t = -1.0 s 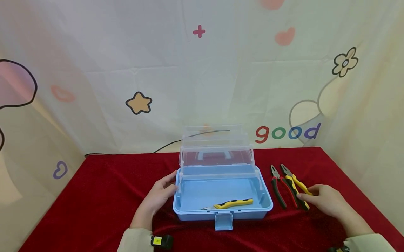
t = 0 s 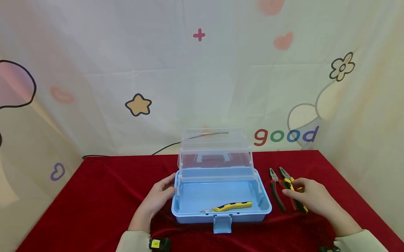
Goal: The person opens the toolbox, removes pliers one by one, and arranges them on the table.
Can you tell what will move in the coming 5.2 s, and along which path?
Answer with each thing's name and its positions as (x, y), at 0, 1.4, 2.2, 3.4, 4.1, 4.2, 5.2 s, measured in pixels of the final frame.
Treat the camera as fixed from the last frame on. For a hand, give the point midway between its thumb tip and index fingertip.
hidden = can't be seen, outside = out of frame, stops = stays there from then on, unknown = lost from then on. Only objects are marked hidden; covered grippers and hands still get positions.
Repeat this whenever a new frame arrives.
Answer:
right hand: (284, 184) (255, 180) (242, 183) (236, 194) (234, 200) stops

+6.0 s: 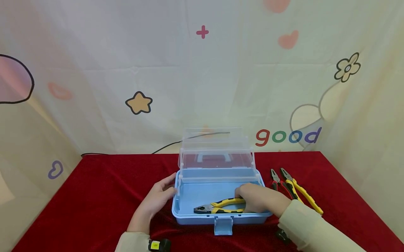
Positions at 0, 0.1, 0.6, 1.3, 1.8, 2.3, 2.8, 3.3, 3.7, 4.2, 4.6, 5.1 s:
yellow and black pliers: (223, 206) (223, 206) (223, 204) (223, 204) (223, 204) (225, 203) (228, 202) (230, 200) (232, 198) (232, 196) (233, 196) (235, 195)
right hand: (239, 204) (238, 204) (239, 201) (236, 202) (235, 200) (235, 198) (239, 197) (242, 197) (244, 196) stops

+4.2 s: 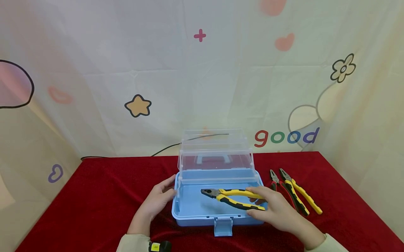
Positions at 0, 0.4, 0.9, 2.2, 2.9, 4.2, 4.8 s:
yellow and black pliers: (232, 197) (232, 197) (235, 195) (247, 188) (257, 186) (270, 183) (277, 183)
right hand: (244, 196) (245, 196) (247, 195) (259, 192) (268, 189) (280, 187) (286, 187)

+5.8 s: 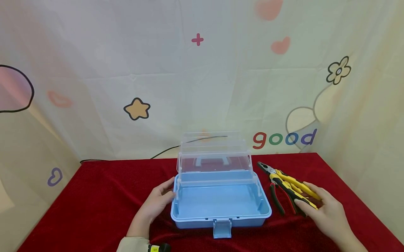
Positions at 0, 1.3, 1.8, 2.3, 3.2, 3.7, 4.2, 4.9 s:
yellow and black pliers: (286, 182) (297, 181) (303, 180) (307, 180) (312, 182) (312, 182) (312, 181) (309, 186)
right hand: (294, 187) (304, 187) (309, 185) (313, 184) (316, 185) (315, 183) (315, 182) (314, 190)

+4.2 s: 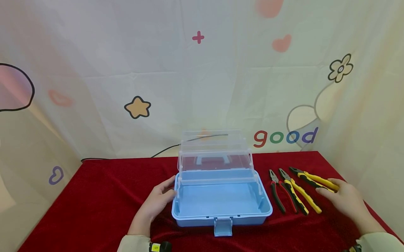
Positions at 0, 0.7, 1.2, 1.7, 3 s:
yellow and black pliers: (312, 179) (310, 184) (308, 185) hidden (307, 187)
right hand: (316, 180) (315, 189) (313, 192) unknown

